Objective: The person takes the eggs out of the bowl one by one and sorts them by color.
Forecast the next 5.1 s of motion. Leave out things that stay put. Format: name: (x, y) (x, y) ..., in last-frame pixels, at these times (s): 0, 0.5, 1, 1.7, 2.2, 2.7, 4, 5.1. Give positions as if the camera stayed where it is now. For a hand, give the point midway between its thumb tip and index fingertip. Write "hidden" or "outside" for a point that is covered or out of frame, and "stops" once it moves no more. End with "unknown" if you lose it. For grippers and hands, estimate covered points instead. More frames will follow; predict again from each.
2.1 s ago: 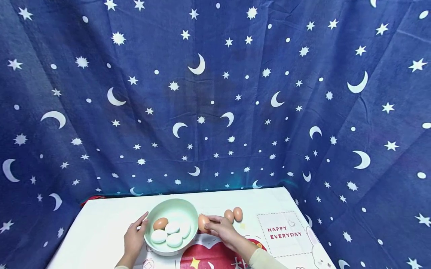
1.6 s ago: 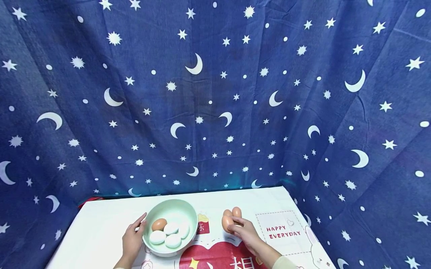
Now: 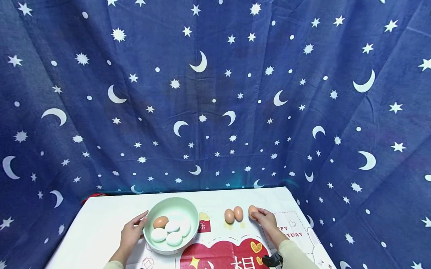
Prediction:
right hand: (256, 212) (253, 213) (252, 212) (252, 213) (252, 212) (256, 209) (176, 203) (162, 219)

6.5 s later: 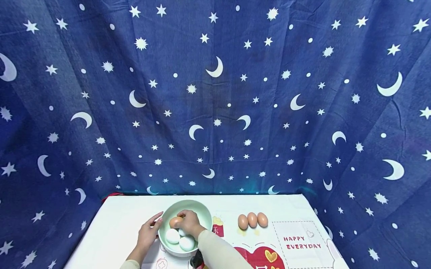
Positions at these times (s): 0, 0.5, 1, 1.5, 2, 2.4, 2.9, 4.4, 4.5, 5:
brown egg: (176, 223) (180, 217) (183, 213) (188, 216) (198, 223) (217, 228) (239, 233) (278, 217) (278, 218) (275, 219)
right hand: (176, 223) (179, 218) (183, 214) (188, 217) (197, 224) (217, 228) (240, 232) (281, 216) (281, 216) (278, 218)

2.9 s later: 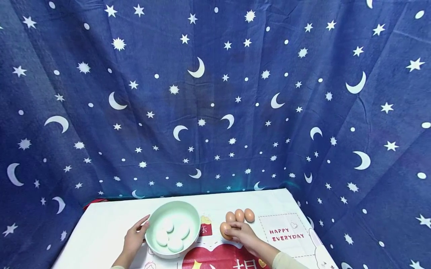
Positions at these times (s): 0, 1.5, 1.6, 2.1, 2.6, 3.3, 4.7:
brown egg: (226, 230) (264, 212) (263, 212) (261, 214) stops
right hand: (227, 229) (266, 210) (266, 210) (264, 213) (264, 214) (262, 213) (266, 204)

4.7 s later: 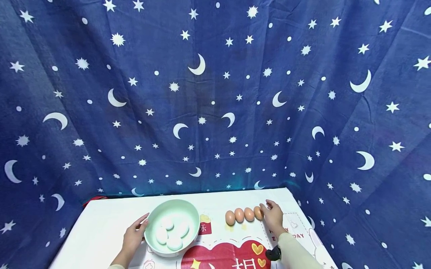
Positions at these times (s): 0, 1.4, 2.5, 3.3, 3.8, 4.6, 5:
white egg: (182, 229) (182, 229) hidden (177, 229) (177, 227) (186, 237) (200, 244)
right hand: (266, 204) (184, 218) (179, 228) (179, 223) (178, 222) (187, 233) (200, 242)

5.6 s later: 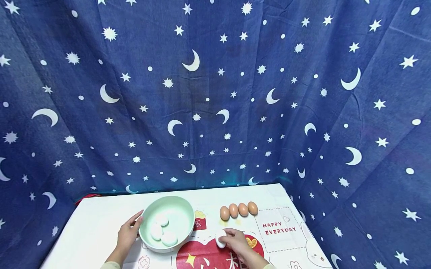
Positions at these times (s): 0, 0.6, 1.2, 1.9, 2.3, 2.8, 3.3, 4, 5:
white egg: (221, 240) (229, 232) stops
right hand: (221, 237) (230, 230) (230, 227) (230, 226) (231, 226) (233, 225) (226, 215) (180, 210) (168, 232)

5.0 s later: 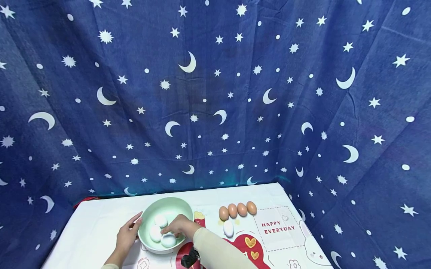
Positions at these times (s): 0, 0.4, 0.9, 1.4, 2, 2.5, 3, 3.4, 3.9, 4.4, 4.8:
white egg: (168, 240) (169, 240) (170, 241) (170, 241) (168, 240) (167, 237) (167, 235) (170, 234) (178, 235) (189, 234) (201, 229)
right hand: (167, 233) (169, 235) (169, 238) (170, 238) (169, 237) (167, 237) (166, 236) (169, 234) (177, 235) (188, 232) (201, 228)

